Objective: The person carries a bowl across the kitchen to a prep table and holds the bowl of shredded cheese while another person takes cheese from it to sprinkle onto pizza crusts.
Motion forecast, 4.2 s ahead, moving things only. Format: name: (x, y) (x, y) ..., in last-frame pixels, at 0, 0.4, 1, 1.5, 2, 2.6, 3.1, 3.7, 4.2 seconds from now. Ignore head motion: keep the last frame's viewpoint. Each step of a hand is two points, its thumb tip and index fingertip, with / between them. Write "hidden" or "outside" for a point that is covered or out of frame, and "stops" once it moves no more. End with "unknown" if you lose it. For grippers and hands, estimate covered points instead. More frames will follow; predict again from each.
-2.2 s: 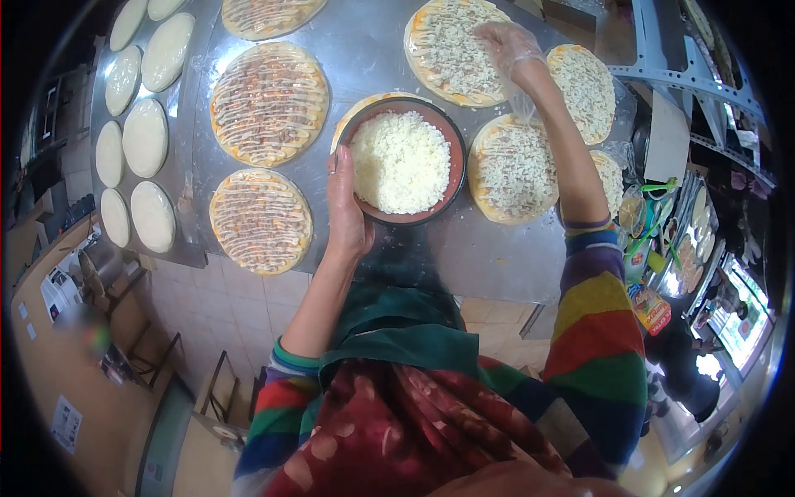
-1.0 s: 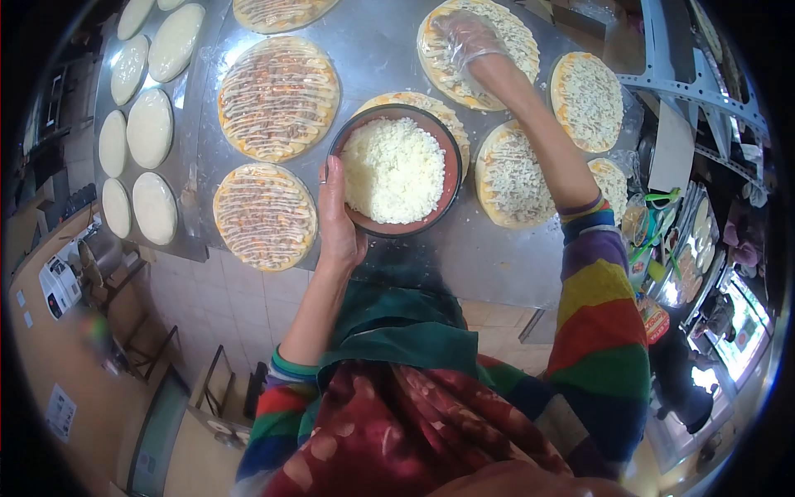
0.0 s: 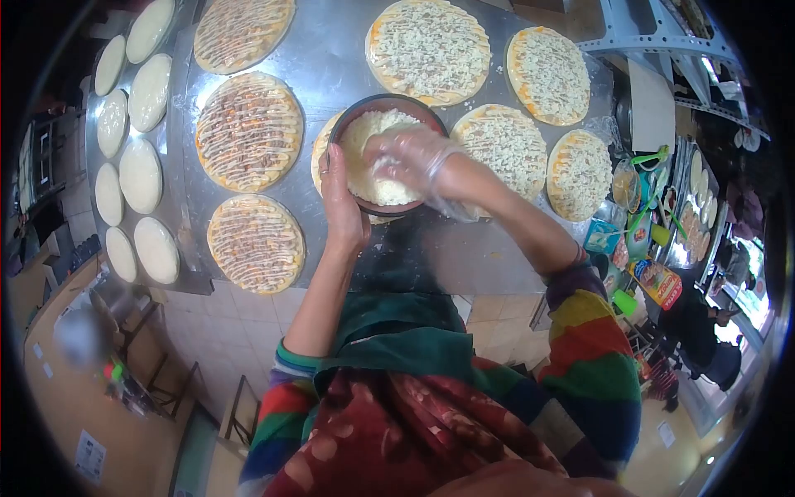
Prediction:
brown bowl of shredded cheese: (389, 154) (374, 156) (344, 180) (318, 217) (248, 314) (225, 321) (216, 324) (217, 328) (215, 333)
left hand: (331, 148)/(349, 135) (314, 151)/(336, 140) (279, 184)/(306, 164) (262, 220)/(283, 196) (209, 312)/(223, 286) (191, 317)/(207, 301) (186, 324)/(201, 310) (187, 328)/(203, 313) (186, 334)/(201, 319)
right hand: (381, 167)/(369, 153) (452, 72)/(448, 66) (460, 25)/(455, 19) (312, 219)/(301, 180) (241, 323)/(239, 301) (228, 280)/(240, 255) (248, 251)/(253, 242) (230, 248)/(225, 234) (215, 238)/(205, 232)

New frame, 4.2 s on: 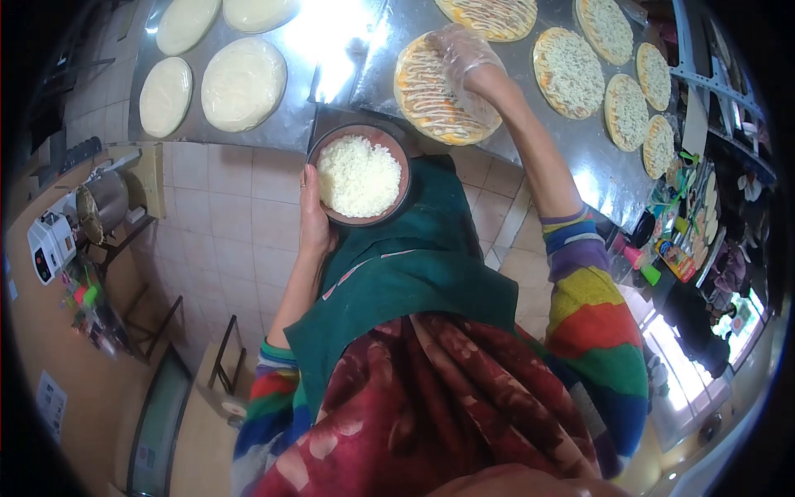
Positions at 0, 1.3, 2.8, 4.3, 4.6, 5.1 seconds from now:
brown bowl of shredded cheese: (359, 174) (367, 169) (367, 159) (400, 150) (398, 149) (367, 154)
left hand: (306, 166)/(331, 155) (315, 162)/(333, 150) (315, 150)/(337, 140) (347, 133)/(359, 126) (346, 131)/(363, 126) (315, 143)/(335, 135)
right hand: (445, 49)/(431, 37) (455, 106)/(447, 97) (496, 60)/(490, 53) (381, 165)/(378, 149) (379, 166)/(373, 154) (476, 82)/(473, 75)

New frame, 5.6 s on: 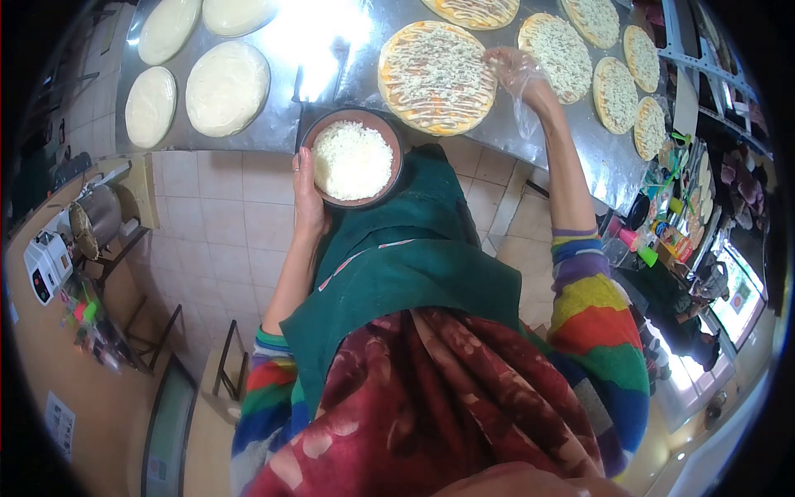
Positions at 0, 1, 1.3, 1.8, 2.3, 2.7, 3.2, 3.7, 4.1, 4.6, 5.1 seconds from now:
brown bowl of shredded cheese: (352, 158) (368, 165) (380, 167) (391, 168) (415, 171) (418, 173) (417, 180) (409, 174) (410, 171) (402, 170) (390, 169)
left hand: (302, 150)/(322, 140) (321, 152)/(337, 150) (338, 149)/(346, 148) (355, 150)/(360, 149) (378, 156)/(382, 154) (380, 162)/(386, 159) (383, 161)/(388, 158) (377, 145)/(386, 149) (383, 141)/(390, 147) (375, 138)/(383, 145) (363, 136)/(371, 143)
right hand: (489, 66)/(486, 60) (494, 92)/(488, 86) (496, 98)/(488, 91) (477, 91)/(475, 84) (463, 121)/(462, 113) (480, 111)/(472, 101) (395, 202)/(395, 182) (397, 171)/(398, 165) (449, 105)/(441, 96) (437, 112)/(431, 105) (404, 136)/(400, 130)

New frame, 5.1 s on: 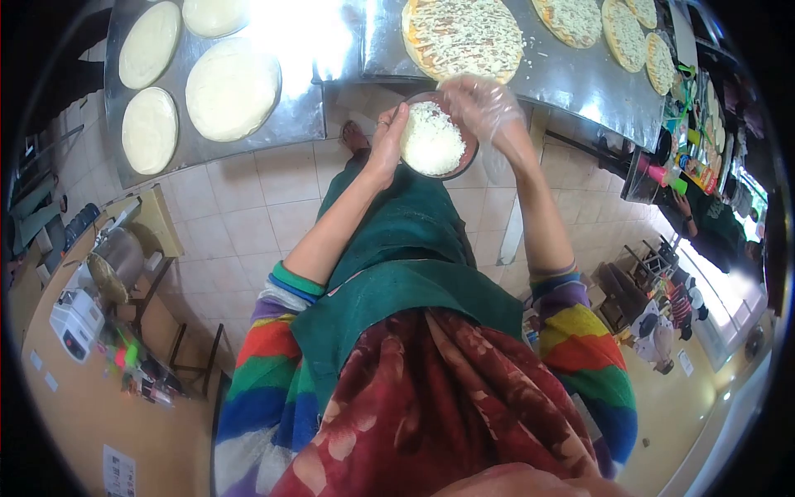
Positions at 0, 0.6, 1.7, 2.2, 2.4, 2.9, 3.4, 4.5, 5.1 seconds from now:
brown bowl of shredded cheese: (436, 134) (429, 145) (382, 155) (361, 167) (361, 167) (359, 165) (395, 146) (397, 122) (388, 147)
left hand: (403, 104)/(407, 112) (394, 114)/(397, 114) (331, 133)/(348, 130) (308, 151)/(329, 146) unknown
right hand: (451, 96)/(444, 91) (399, 149)/(400, 133) (461, 41)/(455, 32) (445, 55)/(436, 43) (437, 46)/(424, 31) (420, 38)/(417, 27) (371, 164)/(374, 143) (459, 18)/(445, 10) outside

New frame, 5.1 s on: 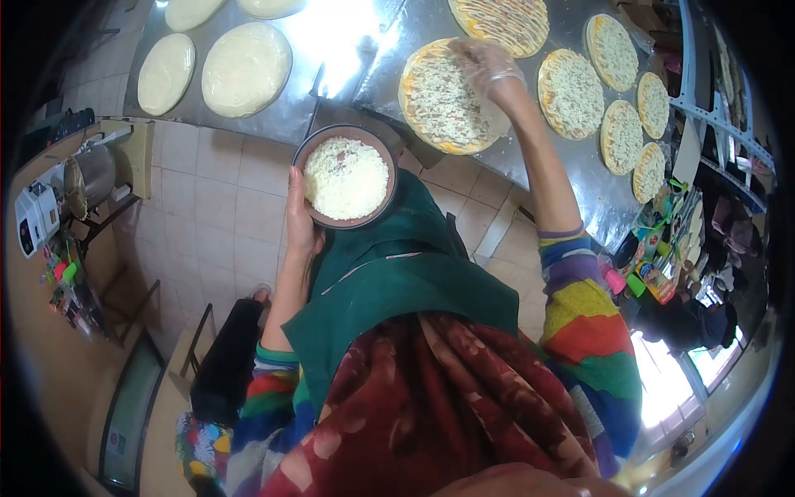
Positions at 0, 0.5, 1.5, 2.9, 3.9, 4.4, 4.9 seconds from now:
brown bowl of shredded cheese: (345, 176) (355, 181) (378, 172) (461, 149) (380, 117) (369, 67) (439, 29)
left hand: (292, 169)/(319, 157) (301, 175)/(328, 161) (322, 166)/(347, 150) (418, 121)/(430, 116) (326, 91)/(352, 91) (313, 34)/(342, 41) outside/(393, 1)
right hand: (460, 55)/(454, 42) (466, 46)/(461, 37) (489, 113)/(482, 102) (495, 130)/(481, 118) (490, 42)/(487, 40) (532, 2)/(533, 1) (432, 26)/(443, 13)

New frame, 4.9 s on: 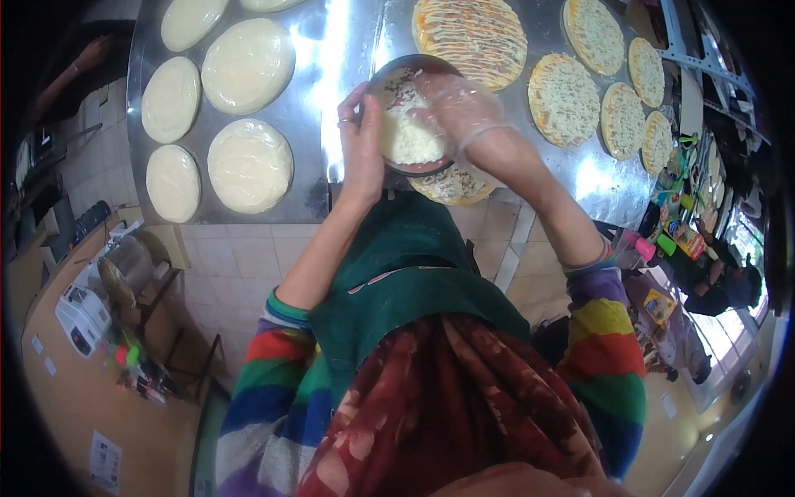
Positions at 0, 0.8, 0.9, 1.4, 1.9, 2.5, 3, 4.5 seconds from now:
brown bowl of shredded cheese: (420, 116) (439, 98) (435, 96) (388, 101) (384, 107) (377, 103) (371, 102) (442, 92)
left hand: (364, 99)/(364, 89) (388, 75)/(396, 75) (380, 73)/(392, 75) (330, 89)/(360, 83) (321, 90)/(355, 83) (314, 88)/(346, 80) (306, 89)/(338, 78) (387, 67)/(399, 67)
right hand: (412, 116)/(418, 89) (439, 87)/(433, 81) (468, 52)/(457, 51) (499, 18)/(501, 10) (498, 13)/(495, 7) (504, 4)/outside outside (421, 92)/(417, 86)

